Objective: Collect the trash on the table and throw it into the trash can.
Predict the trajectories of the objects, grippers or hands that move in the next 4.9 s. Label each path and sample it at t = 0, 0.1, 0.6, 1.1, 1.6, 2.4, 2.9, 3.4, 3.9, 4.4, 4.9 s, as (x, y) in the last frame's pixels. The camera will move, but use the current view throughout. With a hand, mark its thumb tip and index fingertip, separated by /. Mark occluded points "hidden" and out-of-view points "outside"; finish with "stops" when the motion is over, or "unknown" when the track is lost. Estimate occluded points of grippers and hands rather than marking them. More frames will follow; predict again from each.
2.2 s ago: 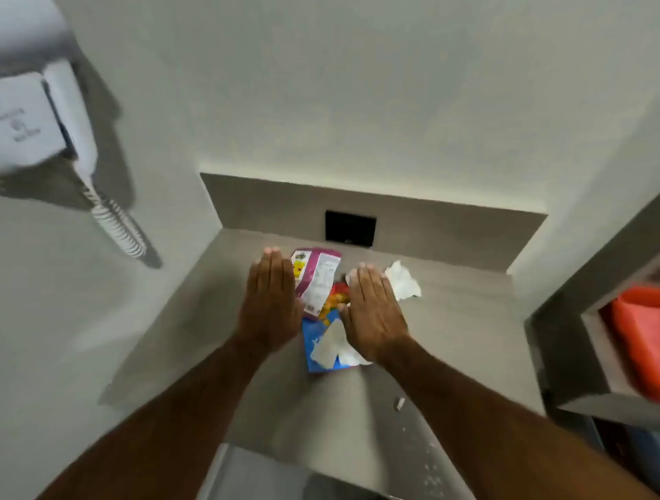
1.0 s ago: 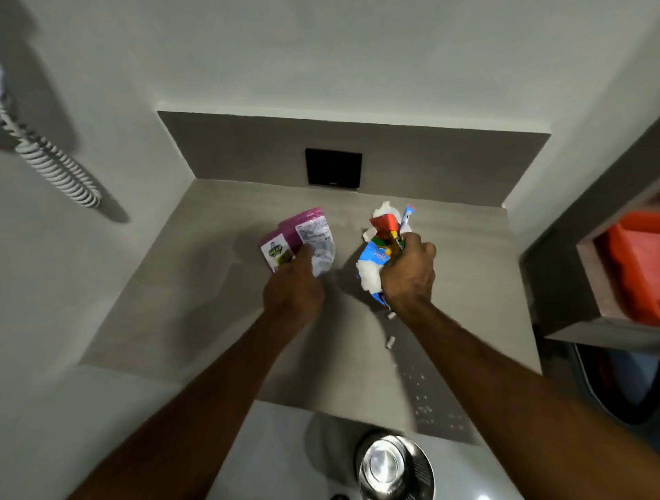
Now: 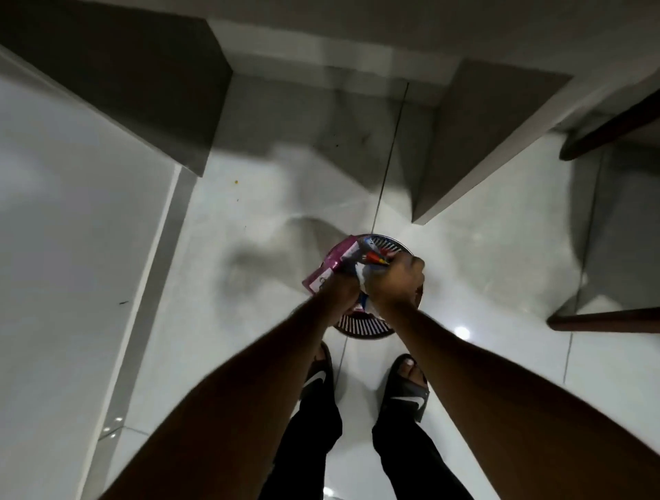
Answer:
purple and white snack packet: (333, 265) (335, 263) (345, 270) (349, 266) stops
blue and orange wrapper with tissue: (373, 268) (363, 282) (369, 282) (381, 292) stops
crumpled white tissue: outside outside outside outside outside outside hidden (293, 214) (370, 284) hidden hidden
left hand: (354, 271)/(363, 281) (352, 281)/(362, 282) (360, 298)/(362, 284) unknown
right hand: (368, 271)/(391, 265) (368, 275)/(386, 266) (378, 275)/(375, 261) unknown

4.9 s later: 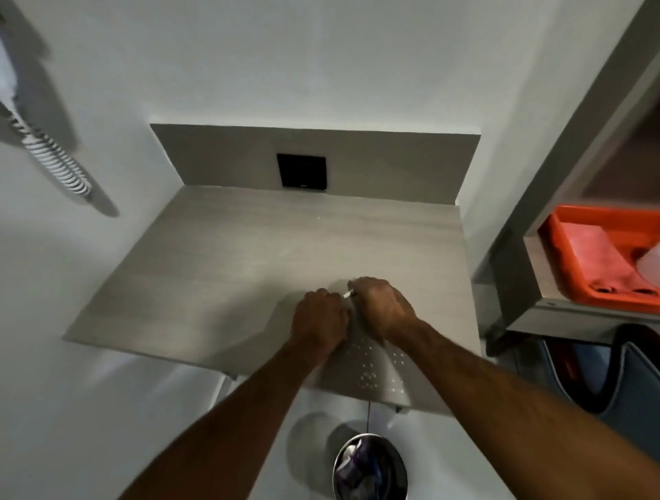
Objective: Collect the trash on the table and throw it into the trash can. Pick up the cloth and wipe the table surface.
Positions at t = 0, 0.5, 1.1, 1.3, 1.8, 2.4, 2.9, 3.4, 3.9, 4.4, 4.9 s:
small white cigarette butt: (349, 295) (373, 340) hidden hidden hidden hidden hidden hidden hidden hidden hidden
pink cleaning cloth: (603, 259) (603, 259) (603, 259) (603, 259) (603, 259) (603, 259) (603, 259) (593, 256) (515, 355) outside outside
left hand: (344, 307)/(335, 309) (339, 349)/(341, 356) outside/(355, 496) (360, 498)/(358, 478) outside/(393, 453) (475, 316)/(452, 253) (501, 272)/(476, 241) (495, 258)/(454, 236) (445, 367)/(407, 321) outside/(351, 478) outside
right hand: (364, 299)/(354, 294) (383, 359)/(377, 345) (385, 482)/(385, 476) (384, 481)/(385, 470) (415, 499)/(420, 460) (550, 334)/(571, 308) (607, 245)/(626, 234) (594, 239)/(597, 248) (530, 348)/(524, 342) outside outside/(417, 495)

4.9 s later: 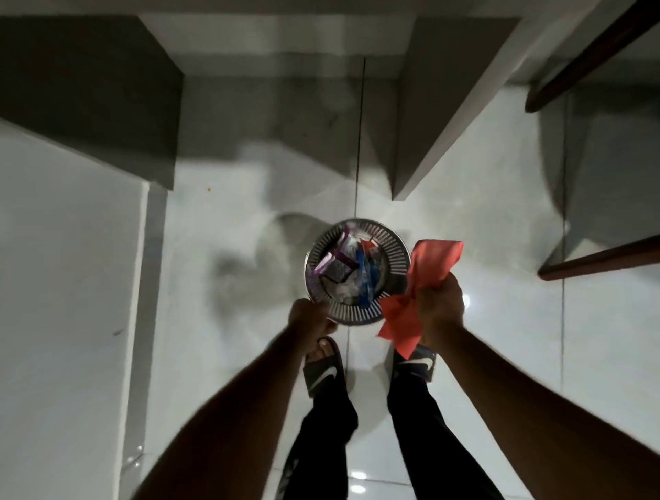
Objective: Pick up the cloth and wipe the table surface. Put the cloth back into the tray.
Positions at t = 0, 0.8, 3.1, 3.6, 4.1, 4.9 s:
purple and white snack packet: (336, 263) hidden hidden (324, 280) (377, 287) (377, 287)
blue and orange wrapper with tissue: (365, 270) hidden hidden (353, 286) (413, 318) hidden
pink cleaning cloth: (419, 292) hidden outside (441, 289) (439, 312) hidden
round metal trash can: (357, 271) hidden (289, 222) (364, 281) (386, 291) hidden

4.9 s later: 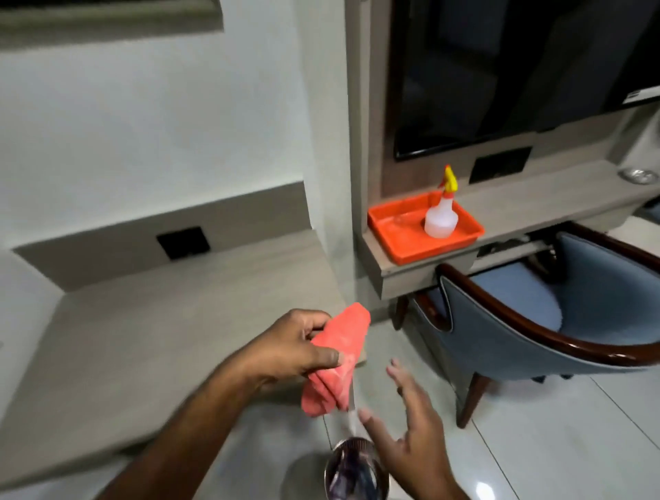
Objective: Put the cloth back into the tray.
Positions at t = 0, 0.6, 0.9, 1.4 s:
pink cleaning cloth: (336, 358) (407, 241) (410, 218) (397, 220)
left hand: (338, 362)/(338, 351) (380, 217)/(393, 203) (394, 200)/(392, 186) (371, 212)/(373, 214)
right hand: (361, 416)/(384, 369) (411, 258)/(411, 257) (423, 234)/(438, 216) (397, 235)/(397, 241)

